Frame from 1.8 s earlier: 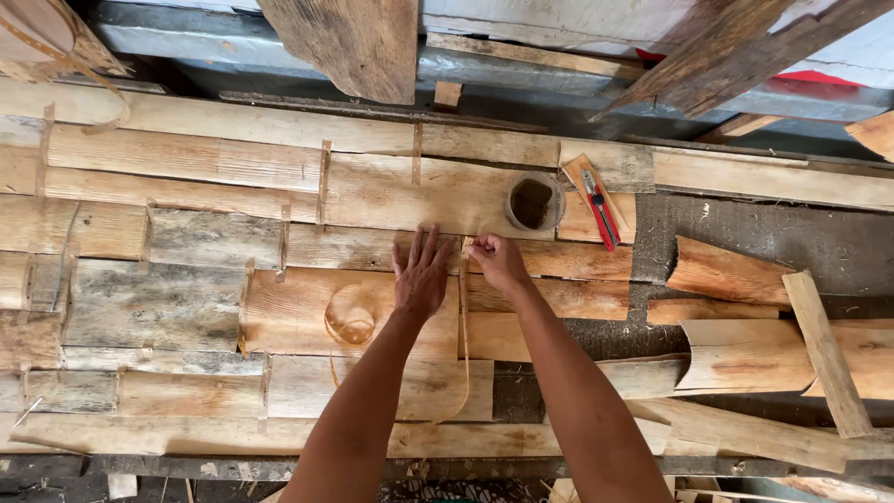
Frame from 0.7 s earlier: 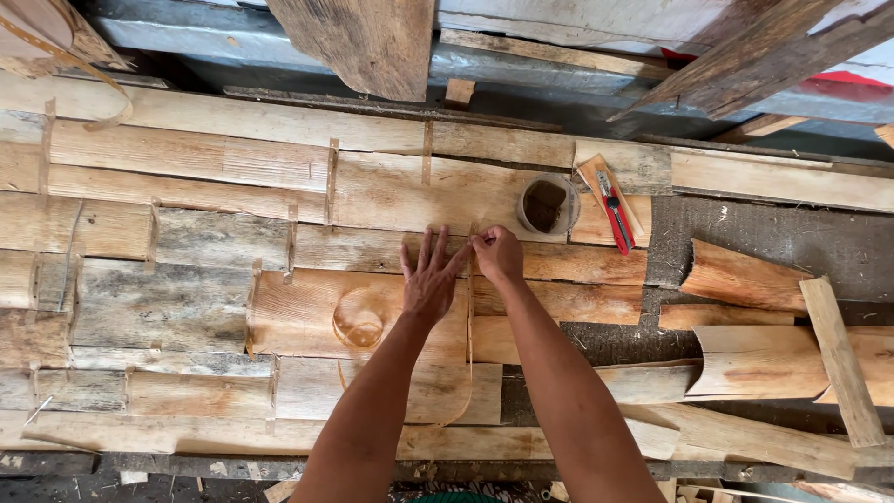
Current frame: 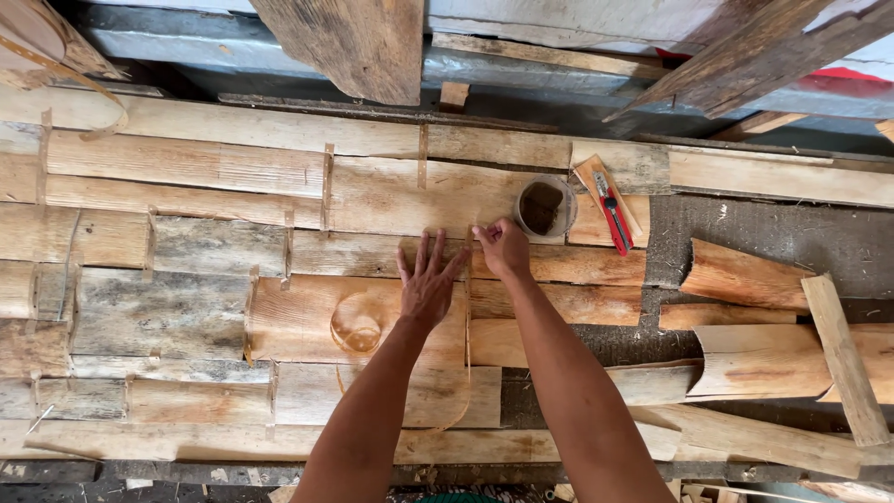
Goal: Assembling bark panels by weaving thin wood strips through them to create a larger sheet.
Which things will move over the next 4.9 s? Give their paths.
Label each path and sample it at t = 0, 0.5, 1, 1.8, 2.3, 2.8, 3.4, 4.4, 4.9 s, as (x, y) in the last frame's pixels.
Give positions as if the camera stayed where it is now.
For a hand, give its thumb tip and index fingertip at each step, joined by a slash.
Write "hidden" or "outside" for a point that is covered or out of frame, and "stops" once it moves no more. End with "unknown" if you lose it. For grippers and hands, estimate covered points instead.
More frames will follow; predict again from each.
right hand: (473, 228)/(489, 234) (477, 256)/(484, 248) (473, 252)/(483, 241) (463, 227)/(484, 240) (487, 244)/(501, 253) (471, 262)/(496, 256) (474, 259)/(494, 253) (466, 258)/(494, 257) (463, 264)/(493, 256)

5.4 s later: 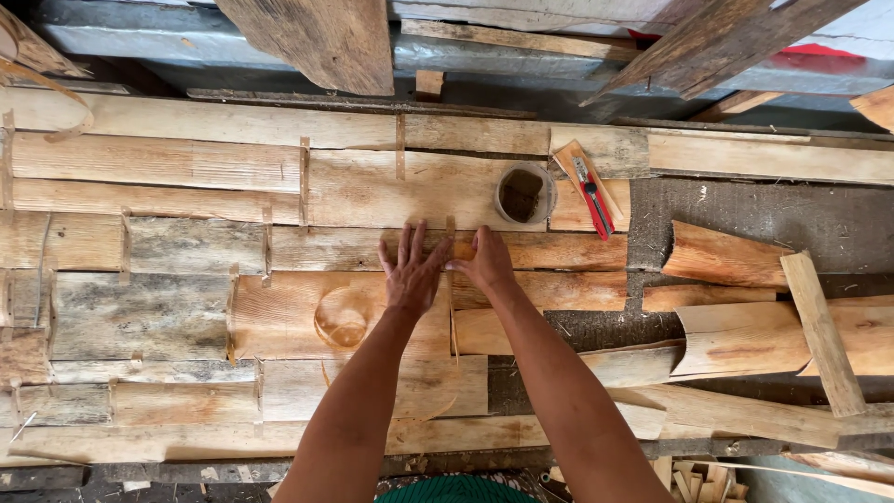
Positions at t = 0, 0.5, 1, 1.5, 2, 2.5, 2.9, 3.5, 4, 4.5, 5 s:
right hand: (445, 267)/(475, 247) (445, 272)/(473, 245) (445, 277)/(472, 245) (447, 286)/(470, 242) (449, 289)/(468, 241) (452, 250)/(477, 244) (445, 230)/(481, 247) (445, 223)/(484, 246) (443, 215)/(482, 239) (454, 206)/(480, 244) (448, 239)/(475, 245)

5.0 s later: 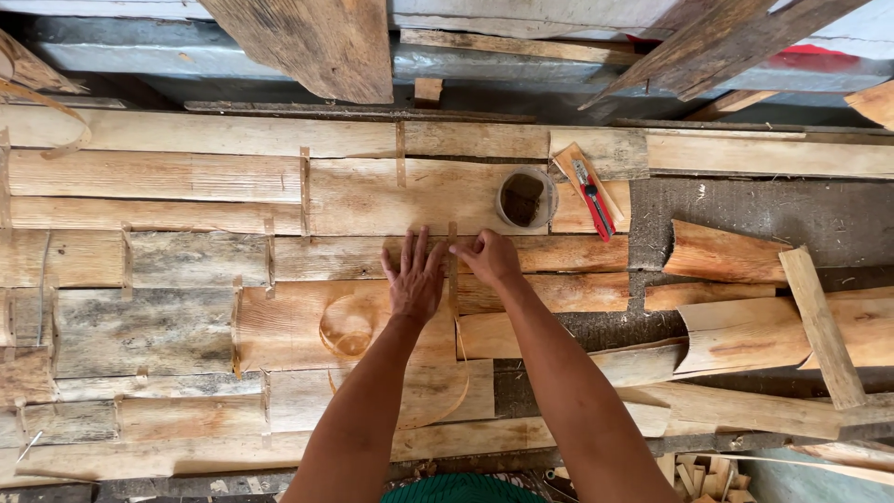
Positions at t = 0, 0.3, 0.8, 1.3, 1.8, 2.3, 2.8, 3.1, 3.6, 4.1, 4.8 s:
left hand: (442, 267)/(441, 241) (436, 269)/(443, 241) (439, 272)/(442, 242) (440, 271)/(442, 243) (439, 269)/(442, 242) (440, 275)/(440, 248) (441, 276)/(433, 277) (440, 320)/(438, 295) (442, 328)/(437, 294) stops
right hand: (450, 250)/(478, 255) (448, 256)/(478, 253) (449, 269)/(477, 252) (461, 287)/(484, 287) (458, 287)/(479, 288) (447, 293)/(477, 287) (463, 287)/(476, 285) (473, 298)/(472, 289) (477, 322)/(486, 307) (477, 335)/(484, 313) (486, 357)/(483, 333)

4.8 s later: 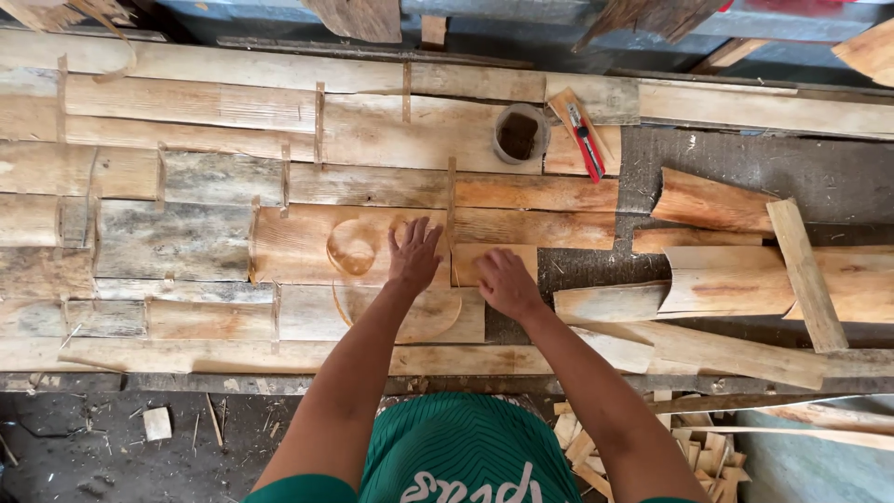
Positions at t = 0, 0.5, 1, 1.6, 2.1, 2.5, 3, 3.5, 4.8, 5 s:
right hand: (480, 284)/(478, 261) (465, 296)/(470, 286) (466, 288)/(471, 287) (466, 289)/(470, 289) (470, 277)/(473, 248) (471, 283)/(472, 249) (469, 275)/(474, 247) (472, 276)/(471, 248) (463, 265)/(470, 255) (460, 256)/(473, 271)

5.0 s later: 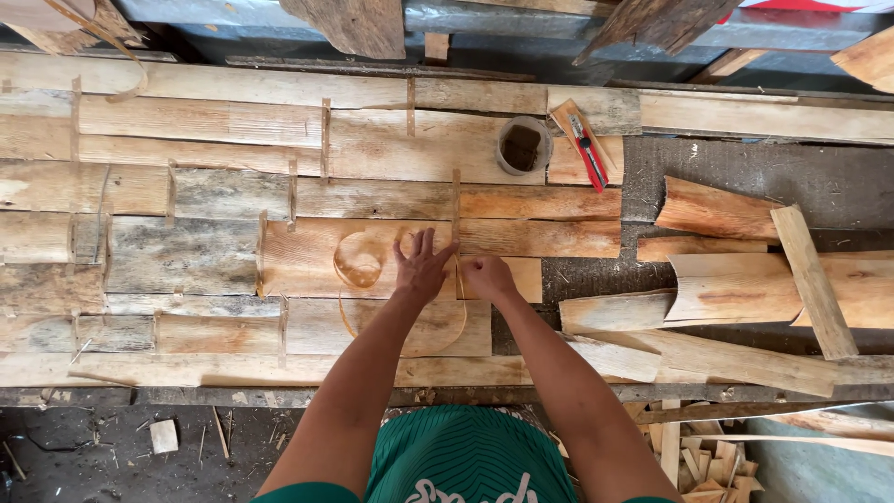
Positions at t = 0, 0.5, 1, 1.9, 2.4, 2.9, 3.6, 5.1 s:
right hand: (464, 267)/(477, 282) (461, 298)/(472, 296) (461, 299)/(469, 298) (458, 298)/(470, 295) (452, 317)/(455, 321) (454, 317)/(457, 330) (453, 321)/(455, 329) (451, 235)/(479, 243)

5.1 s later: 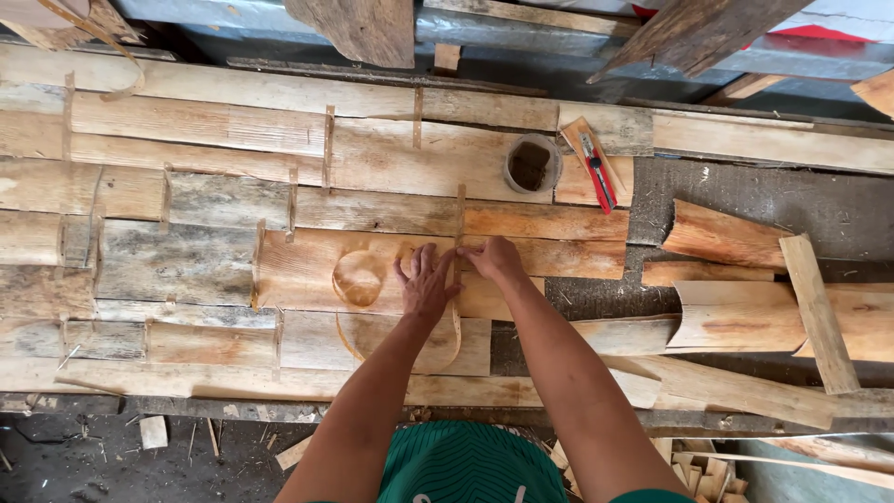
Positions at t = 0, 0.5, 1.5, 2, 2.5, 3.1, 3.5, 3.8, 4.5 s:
right hand: (456, 254)/(484, 263) (454, 249)/(488, 263) (462, 272)/(483, 260) (456, 273)/(484, 254) (463, 286)/(479, 292) (454, 286)/(484, 289) (452, 287)/(480, 295) (467, 289)/(479, 294) (460, 333)/(464, 343)

